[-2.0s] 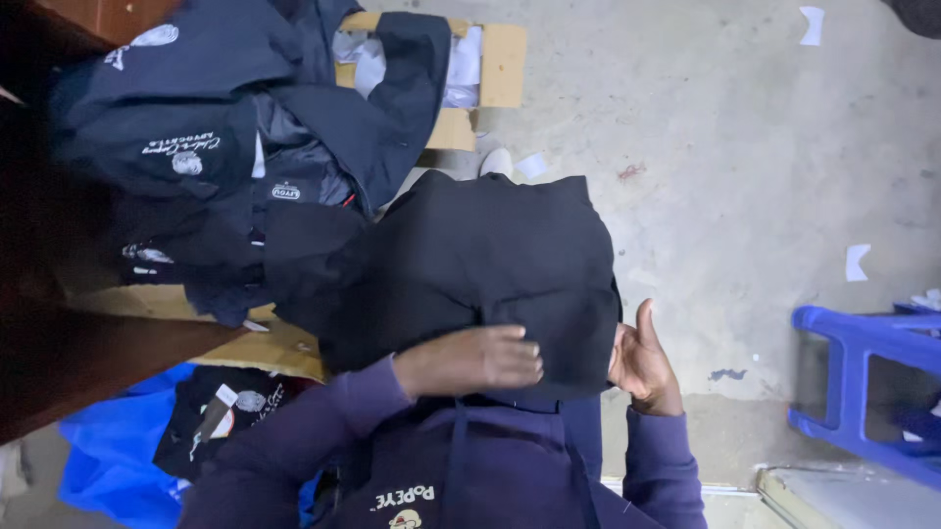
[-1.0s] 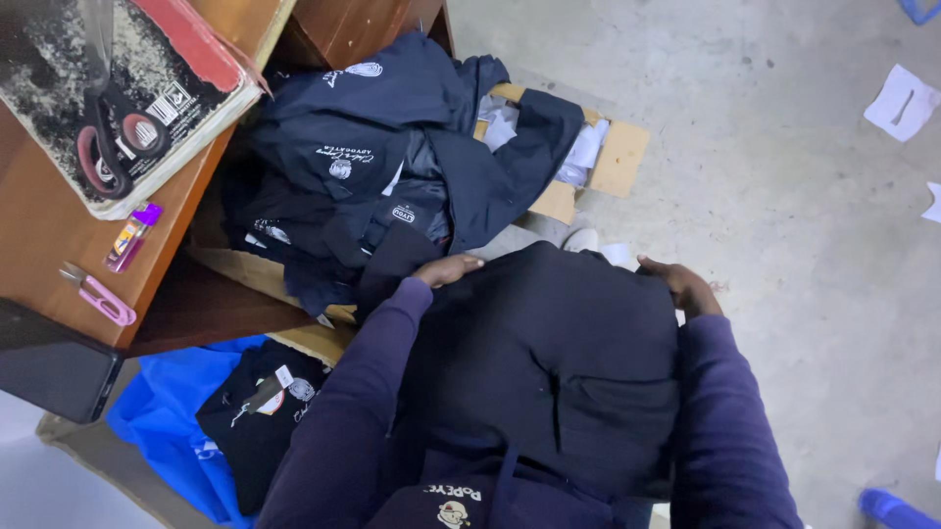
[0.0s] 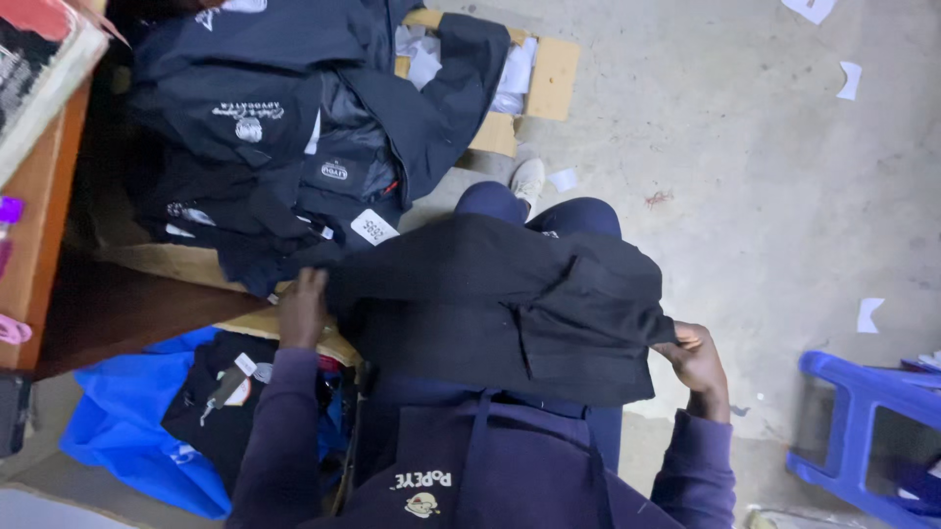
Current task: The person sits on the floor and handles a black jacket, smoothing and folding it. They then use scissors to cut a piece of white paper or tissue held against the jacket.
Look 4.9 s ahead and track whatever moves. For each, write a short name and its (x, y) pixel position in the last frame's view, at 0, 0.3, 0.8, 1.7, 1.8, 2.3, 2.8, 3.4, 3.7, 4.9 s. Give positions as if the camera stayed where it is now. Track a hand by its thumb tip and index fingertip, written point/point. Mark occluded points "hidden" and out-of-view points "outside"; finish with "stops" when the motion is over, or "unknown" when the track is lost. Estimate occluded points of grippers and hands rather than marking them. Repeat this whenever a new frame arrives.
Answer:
black polo shirt: (500, 309) (519, 315) (508, 299) (480, 312) (484, 311) (476, 288) (431, 290) (495, 309) (501, 312) (553, 290)
left hand: (321, 292)/(328, 277) (395, 266)/(405, 264) (579, 288)/(574, 249) (374, 380)/(386, 381) (386, 372)/(396, 375) (317, 343)/(310, 335) (285, 315)/(270, 298) (482, 400)/(499, 381) (408, 277)/(408, 270) (623, 325)/(625, 298)
right hand: (647, 348)/(643, 343) (653, 331)/(637, 315) (635, 308)/(649, 290) (560, 289)/(581, 256) (541, 282)/(561, 241) (435, 328)/(436, 279) (421, 323)/(426, 270) (500, 297)/(517, 264) (495, 304)/(521, 250) (575, 399)/(603, 415)

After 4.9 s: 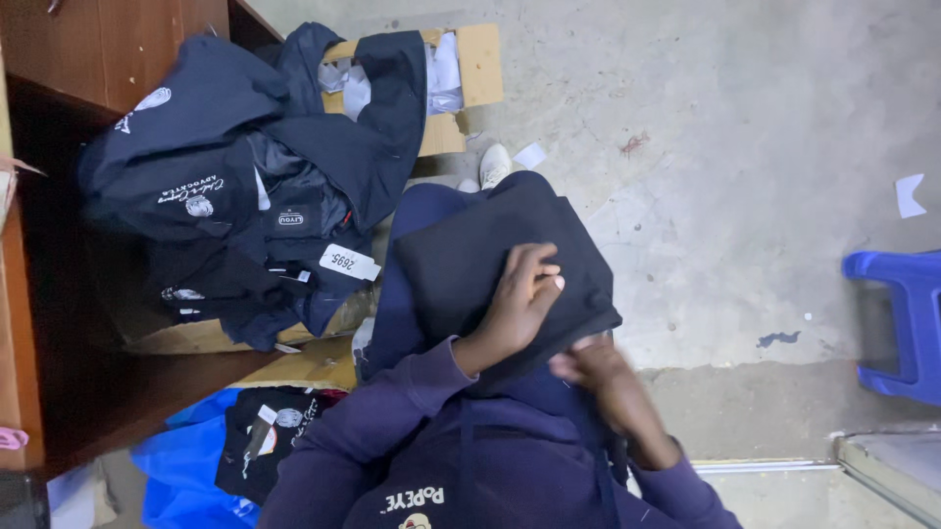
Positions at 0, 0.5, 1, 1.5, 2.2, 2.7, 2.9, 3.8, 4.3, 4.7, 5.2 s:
black polo shirt: (503, 272) (495, 261) (205, 383) (247, 464) (270, 458) stops
black polo shirt: (228, 287) (228, 287) (228, 287) (228, 287) (240, 291) (274, 319) (403, 326) (442, 305) (458, 317) (469, 312) (458, 309)
pink thread snips: (12, 438) (12, 438) (12, 438) (12, 438) (12, 438) (12, 438) (12, 438) (12, 438) (12, 438) outside (412, 348)
left hand: (559, 289)/(557, 261) (529, 323)/(541, 274) (183, 429)/(161, 404) (207, 482)/(208, 476) (264, 302)/(222, 306) (283, 352)/(255, 343) (491, 413)/(502, 377) (507, 405)/(525, 399) (19, 431)/(3, 428) outside (422, 364)/(415, 326)
right hand: (555, 372)/(583, 381) (555, 297)/(578, 269) (433, 316)/(428, 308) (456, 293)/(452, 290) (453, 291)/(452, 288) (416, 301)/(398, 298) (462, 281)/(447, 276) (498, 307)/(492, 304) (504, 350)/(493, 332) (519, 344)/(518, 337) (506, 330)/(476, 297)

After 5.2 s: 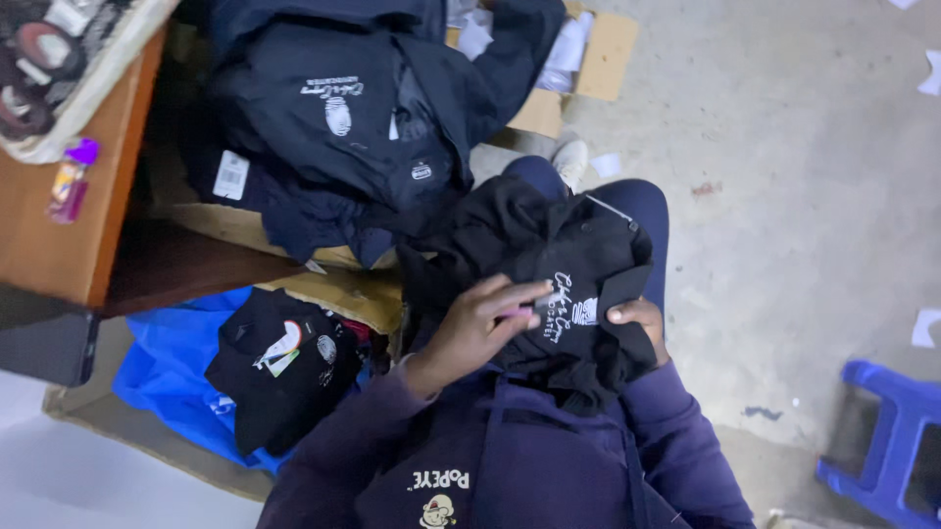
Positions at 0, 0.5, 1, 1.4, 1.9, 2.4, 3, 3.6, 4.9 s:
pink thread snips: (518, 310) (533, 294) (539, 290) (537, 288) (547, 280) (548, 277) (542, 292) (548, 294) (552, 287)
left hand: (538, 330)/(549, 291) (540, 310)/(550, 281) (542, 306)/(552, 278) (546, 302)/(555, 275) (546, 293)/(557, 277) (544, 293)/(556, 273) (549, 306)/(557, 277) stops
right hand: (609, 326)/(587, 283) (618, 323)/(579, 300) (619, 324)/(583, 301) (631, 348)/(600, 326) (635, 354)/(604, 330) (635, 350)/(604, 325) (629, 338)/(596, 309) (615, 332)/(582, 297) (605, 328)/(572, 292)

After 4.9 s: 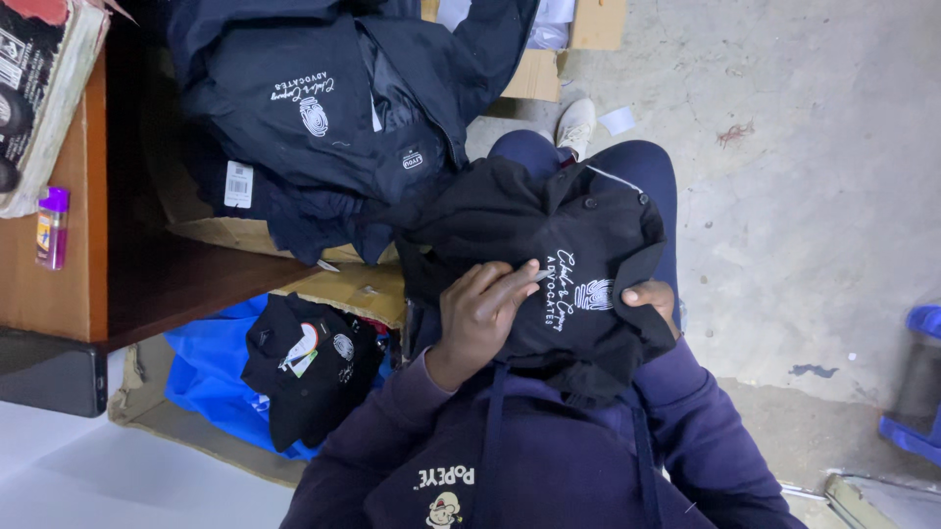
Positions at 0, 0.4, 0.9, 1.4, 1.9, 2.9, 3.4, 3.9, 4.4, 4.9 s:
pink thread snips: (532, 278) (529, 290) (535, 290) (535, 289) (524, 299) (528, 299) (523, 294) (527, 294) (526, 305) (528, 309)
left hand: (537, 294)/(540, 272) (535, 310)/(537, 284) (537, 305)/(544, 289) (535, 304)/(541, 285) (530, 320)/(531, 294) (533, 321)/(535, 295) (527, 314)/(529, 293) (529, 310)/(534, 291) (528, 326)/(529, 300) (530, 328)/(532, 304)
right hand: (601, 311)/(561, 276) (613, 313)/(570, 277) (597, 306)/(557, 279) (613, 302)/(576, 278) (628, 297)/(596, 283) (624, 302)/(590, 288) (622, 304)/(584, 292) (623, 303)/(586, 290) (630, 300)/(594, 288) (614, 300)/(572, 290)

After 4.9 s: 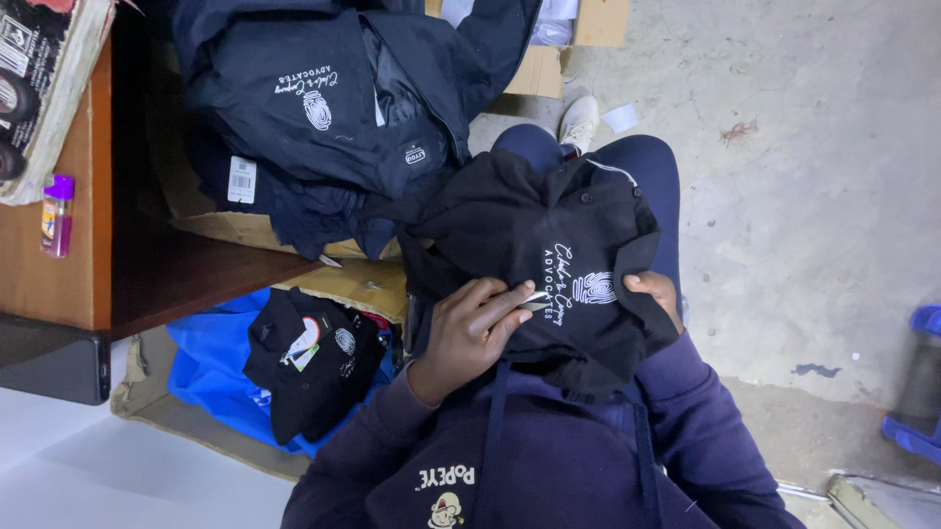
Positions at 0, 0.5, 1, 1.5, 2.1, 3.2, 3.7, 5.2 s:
pink thread snips: (529, 300) (530, 290) (531, 292) (509, 298) (500, 265) (529, 279) stops
left hand: (531, 319)/(534, 294) (531, 310)/(529, 293) (529, 308)/(534, 292) (533, 320)/(530, 284) (518, 266)/(536, 233) (534, 302)/(537, 264) (535, 303)/(540, 270) (529, 294)/(529, 272)
right hand: (616, 293)/(574, 283) (631, 297)/(600, 285) (631, 301)/(600, 288) (624, 292)/(595, 276) (625, 282)/(601, 265) stops

